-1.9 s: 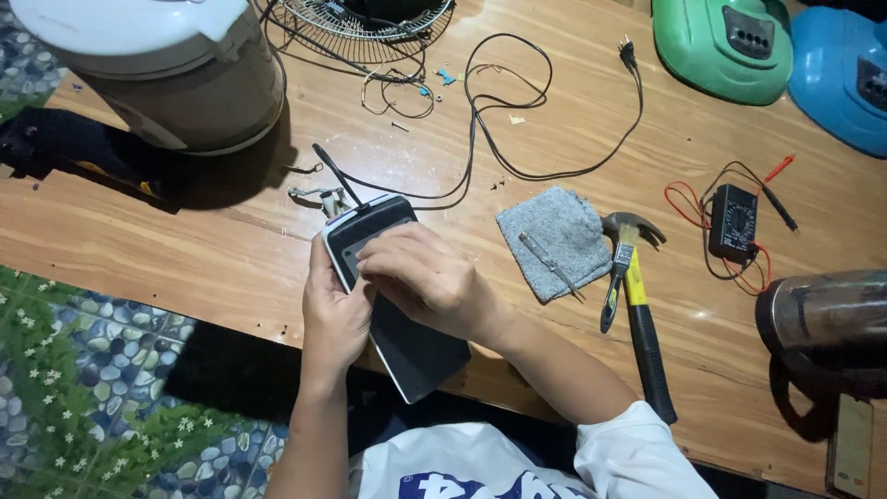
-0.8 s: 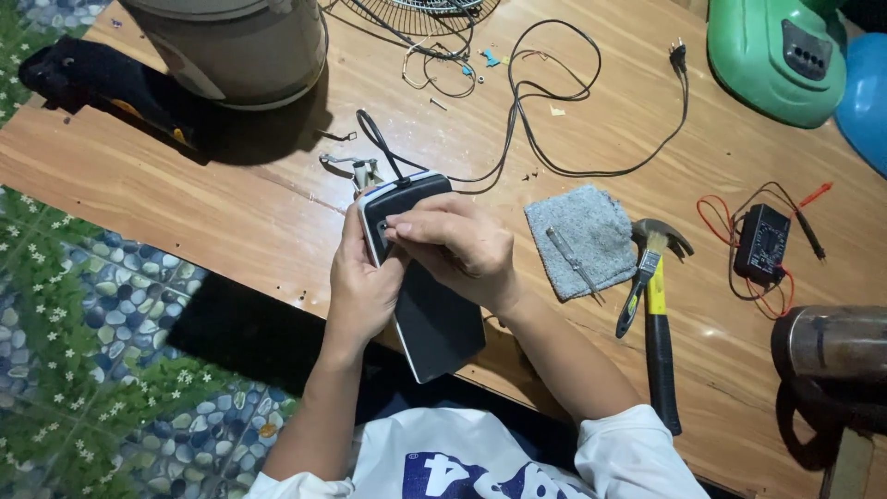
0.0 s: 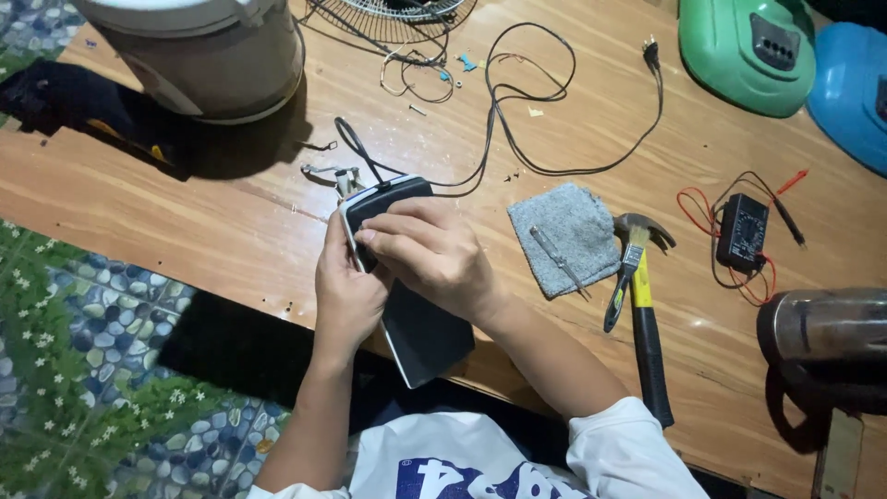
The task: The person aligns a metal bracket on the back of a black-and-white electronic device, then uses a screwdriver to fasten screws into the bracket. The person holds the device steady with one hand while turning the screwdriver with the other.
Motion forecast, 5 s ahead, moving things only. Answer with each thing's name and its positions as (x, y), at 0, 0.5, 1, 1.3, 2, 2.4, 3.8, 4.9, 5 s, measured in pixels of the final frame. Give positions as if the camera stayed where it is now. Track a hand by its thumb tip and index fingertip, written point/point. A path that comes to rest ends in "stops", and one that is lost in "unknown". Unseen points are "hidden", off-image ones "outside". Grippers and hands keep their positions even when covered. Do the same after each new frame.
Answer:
right hand: (370, 234)/(364, 237) (365, 223)/(377, 226) (365, 227)/(377, 226) (368, 235)/(373, 233) (578, 208)/(585, 181) (549, 222)/(549, 204) (413, 122)/(421, 121) (434, 235)/(429, 236) (437, 235)/(432, 234)

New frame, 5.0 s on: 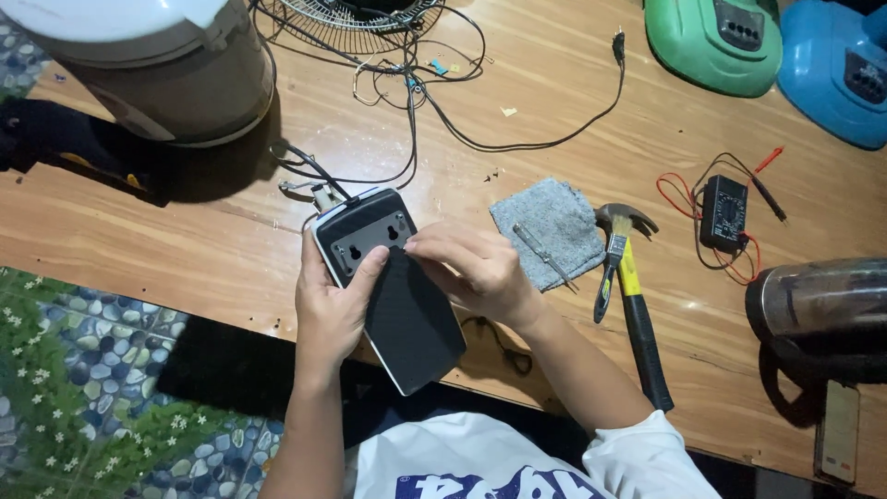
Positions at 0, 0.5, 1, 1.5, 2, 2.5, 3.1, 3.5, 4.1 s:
left hand: (390, 254)/(354, 219) (389, 255)/(349, 216) (388, 257)/(345, 213) (387, 252)/(352, 218) (393, 254)/(346, 215) (400, 259)/(344, 214) (384, 239)/(356, 209) stops
right hand: (417, 248)/(411, 248) (415, 253)/(411, 255) (418, 254)/(415, 257) (422, 249)/(411, 250) (418, 245)/(410, 243) (414, 251)/(406, 246) (413, 238)/(411, 233) (417, 234)/(416, 232) (414, 232)/(417, 223)

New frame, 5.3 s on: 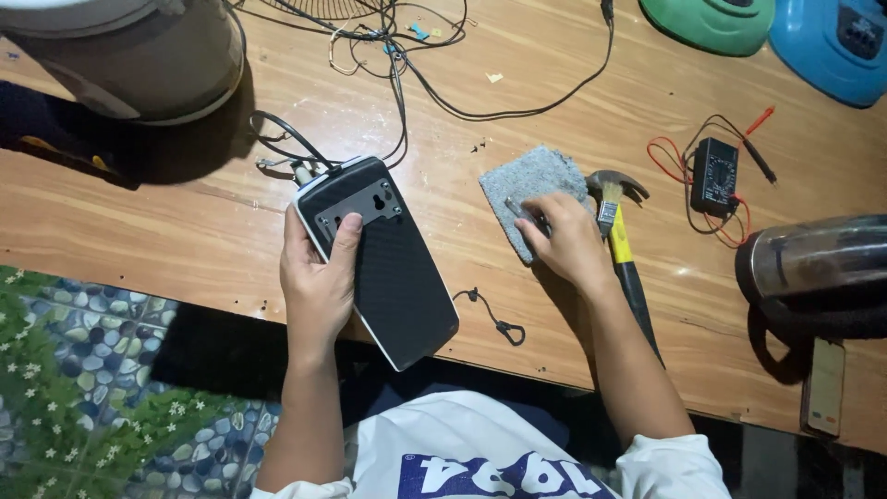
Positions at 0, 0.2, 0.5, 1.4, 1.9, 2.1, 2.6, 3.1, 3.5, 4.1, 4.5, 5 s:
black-and-white electronic device: (377, 262) (373, 262) (371, 263) (358, 270) stops
clear-handled screwdriver: (527, 220) (534, 208) (550, 170) (427, 202) (426, 202) (425, 204) (432, 202) (431, 204) (429, 202) (418, 204) stops
left hand: (361, 216)/(341, 194) (361, 217)/(337, 194) (356, 213)/(335, 190) (351, 218)/(314, 190) (352, 215)/(313, 183) (355, 215)/(316, 180) (356, 217)/(314, 180) (353, 216)/(312, 181) stops
right hand: (524, 223)/(527, 205) (531, 211)/(533, 199) (534, 183)/(550, 146) (433, 210)/(458, 177) (431, 208)/(453, 184) (429, 210)/(451, 188) (436, 208)/(463, 188) (438, 212)/(460, 195) (435, 210)/(463, 189) (420, 203)/(437, 197) (417, 199)/(425, 184) (415, 199)/(426, 188)

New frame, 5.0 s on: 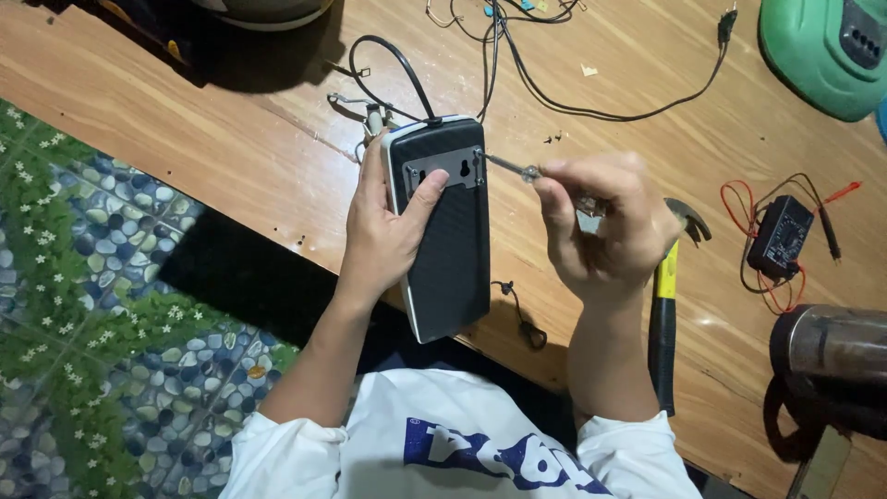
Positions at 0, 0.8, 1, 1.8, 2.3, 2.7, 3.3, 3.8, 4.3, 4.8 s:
right hand: (537, 173)/(559, 164) (546, 172)/(617, 122) (535, 170)/(595, 146) (537, 171)/(610, 137) (538, 178)/(586, 154) (526, 169)/(582, 155) (538, 168)/(567, 152) (545, 169)/(565, 146) (541, 172)/(571, 148) (547, 169)/(561, 144)

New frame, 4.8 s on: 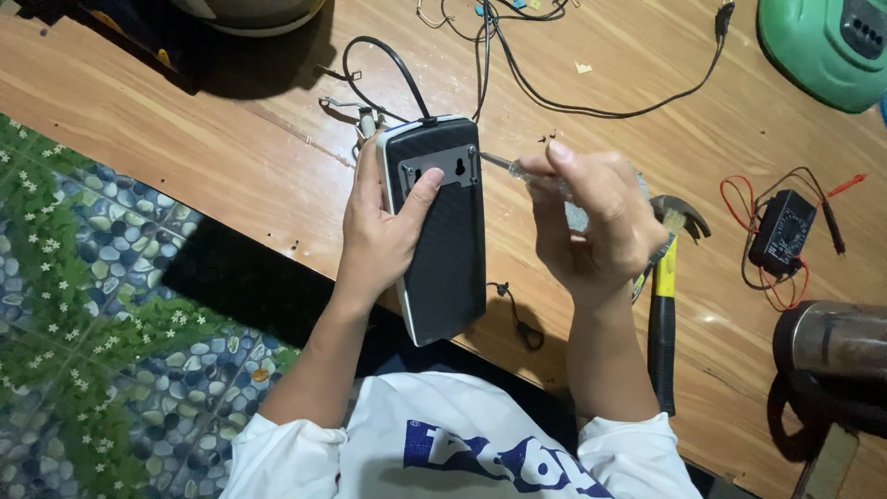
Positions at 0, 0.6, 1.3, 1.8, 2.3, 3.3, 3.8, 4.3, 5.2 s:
right hand: (539, 168)/(550, 143) (526, 177)/(551, 147) (536, 174)/(567, 131) (535, 165)/(560, 117) (531, 156)/(581, 111) (532, 155)/(571, 121) (524, 171)/(561, 139) (526, 177)/(561, 167) (532, 161)/(570, 128)

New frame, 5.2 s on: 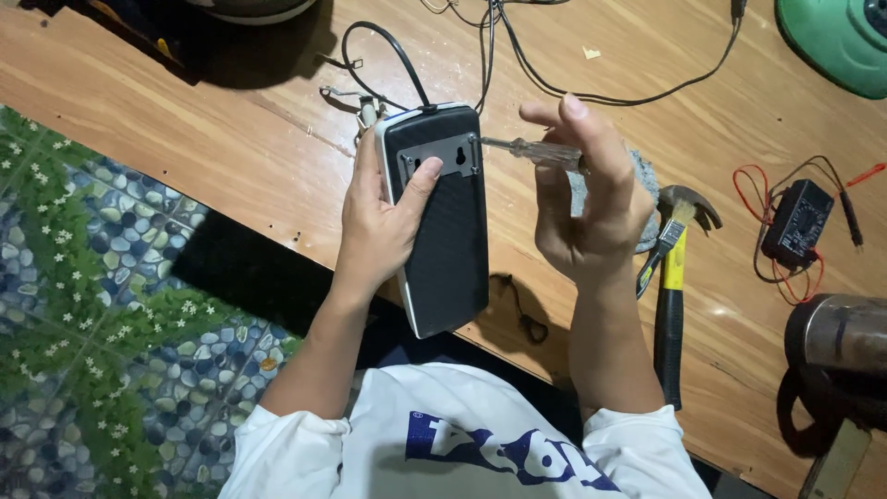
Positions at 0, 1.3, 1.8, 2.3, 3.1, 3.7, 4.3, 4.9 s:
right hand: (533, 151)/(571, 116) (512, 157)/(556, 126) (529, 149)/(568, 128) (520, 161)/(548, 146) (533, 148)/(570, 127) (521, 148)/(575, 118) (529, 148)/(574, 103) (519, 154)/(554, 118)

